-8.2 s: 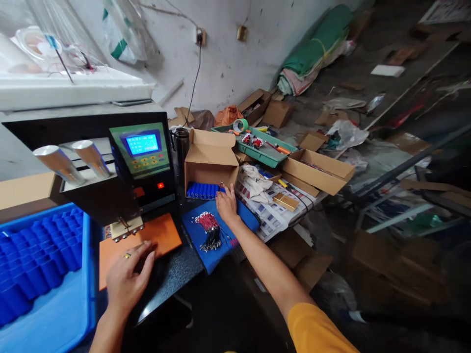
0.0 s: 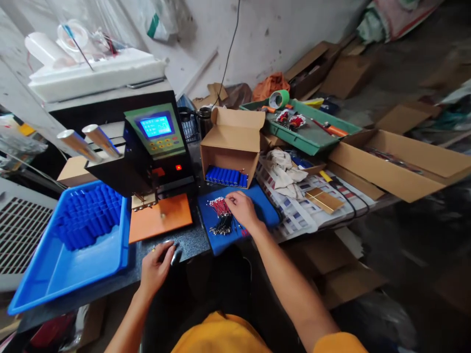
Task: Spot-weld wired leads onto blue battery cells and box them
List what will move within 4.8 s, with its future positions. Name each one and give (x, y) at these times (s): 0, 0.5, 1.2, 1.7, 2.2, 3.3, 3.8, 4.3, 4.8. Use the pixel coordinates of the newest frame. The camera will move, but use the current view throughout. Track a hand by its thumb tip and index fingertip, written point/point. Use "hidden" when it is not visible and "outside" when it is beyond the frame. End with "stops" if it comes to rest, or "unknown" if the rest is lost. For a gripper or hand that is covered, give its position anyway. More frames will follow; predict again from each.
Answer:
blue battery cell: hidden hidden hidden hidden hidden (78, 238) (73, 247) (146, 215) (149, 212)
red and black wire lead: hidden hidden (223, 190) (182, 222) (158, 231) (163, 229) (168, 231) (166, 209) (159, 203)
left hand: (173, 249)/(174, 245) (173, 248)/(175, 244) (169, 252)/(172, 245) (185, 236)/(185, 227) (154, 238)/(160, 238) (86, 239)/(84, 236) (88, 242)/(85, 237) (155, 214)/(157, 209) (157, 212)/(159, 203)
right hand: (227, 198)/(224, 200) (207, 203)/(205, 205) (224, 183)/(225, 183) (180, 210)/(183, 211) (154, 231)/(161, 229) (151, 233)/(162, 235) (160, 233)/(168, 235) (161, 206)/(169, 208) (154, 202)/(157, 202)

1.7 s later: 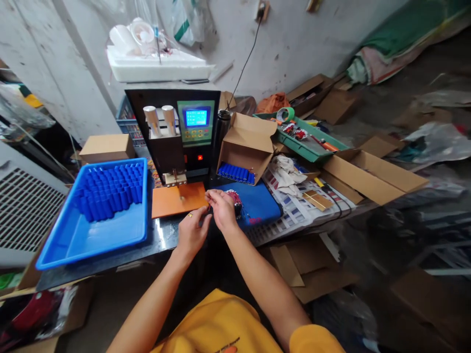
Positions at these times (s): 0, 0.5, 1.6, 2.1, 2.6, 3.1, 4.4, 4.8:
blue battery cell: hidden hidden (101, 209) (100, 216) (172, 194) stops
red and black wire lead: (208, 202) (189, 207) (191, 206) (196, 208) (194, 190) (186, 185) stops
left hand: (209, 215)/(207, 208) (185, 212)/(187, 214) (108, 212)/(106, 209) (115, 212)/(111, 209) (182, 194)/(181, 191) stops
right hand: (210, 190)/(211, 192) (189, 204)/(190, 206) (184, 207)/(188, 213) (191, 208)/(194, 213) (193, 186)/(195, 190) (183, 183)/(183, 185) (184, 183)/(184, 186) (181, 188)/(186, 194)

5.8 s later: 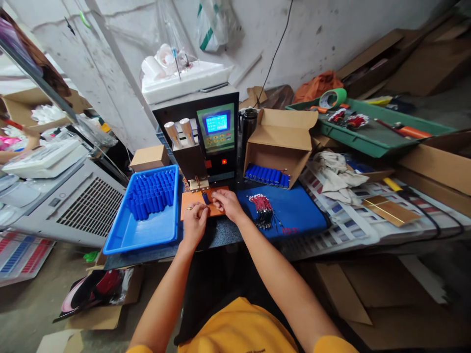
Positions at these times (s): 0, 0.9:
left hand: (206, 207)/(208, 209) (209, 211)/(211, 199)

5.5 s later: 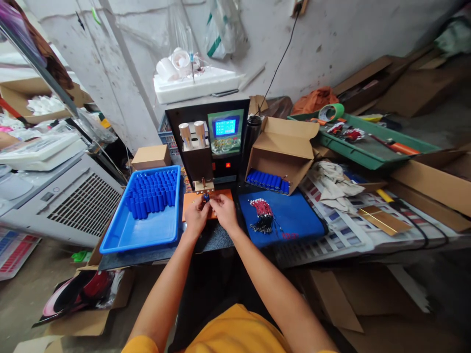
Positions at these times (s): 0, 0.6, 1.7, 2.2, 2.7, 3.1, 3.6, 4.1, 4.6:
blue battery cell: (206, 198) (215, 208) (292, 194) (288, 191) stops
left hand: (208, 201)/(209, 199) (214, 211)/(216, 203) (224, 212)/(223, 209) stops
right hand: (210, 196)/(209, 198) (213, 208)/(213, 206) (300, 193)/(296, 196) (291, 185)/(286, 189) (281, 184)/(278, 191) (284, 190)/(281, 191) (285, 192)/(283, 186) (269, 203)/(266, 203) (269, 208)/(266, 207)

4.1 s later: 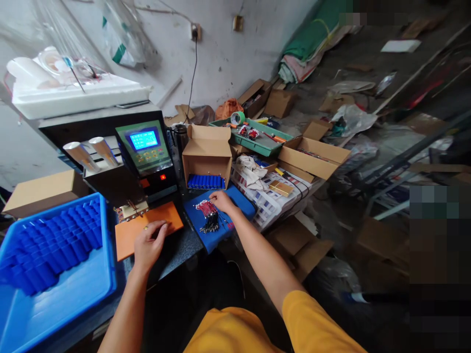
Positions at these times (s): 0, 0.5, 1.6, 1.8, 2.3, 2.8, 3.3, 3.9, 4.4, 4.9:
red and black wire lead: hidden (212, 204) (221, 203) (223, 198) (231, 181) (185, 213) (155, 225) (164, 226) (170, 225) (169, 211)
blue battery cell: hidden hidden hidden hidden hidden hidden hidden (69, 247) (67, 247) (142, 220)
left hand: (166, 226)/(167, 224) (166, 226)/(167, 224) (167, 226)/(167, 225) (166, 226)/(166, 225) (166, 226)/(166, 224) (173, 224)/(174, 222) (151, 232)/(153, 236) (80, 249)/(67, 235) (77, 247)/(67, 239) (151, 219)/(149, 217)
right hand: (211, 200)/(208, 201) (212, 205)/(209, 204) (218, 198)/(220, 198) (222, 193)/(223, 193) (231, 174)/(233, 176) (189, 200)/(193, 202) (150, 231)/(156, 230) (155, 229)/(161, 232) (161, 228)/(165, 231) (166, 211)/(168, 215)

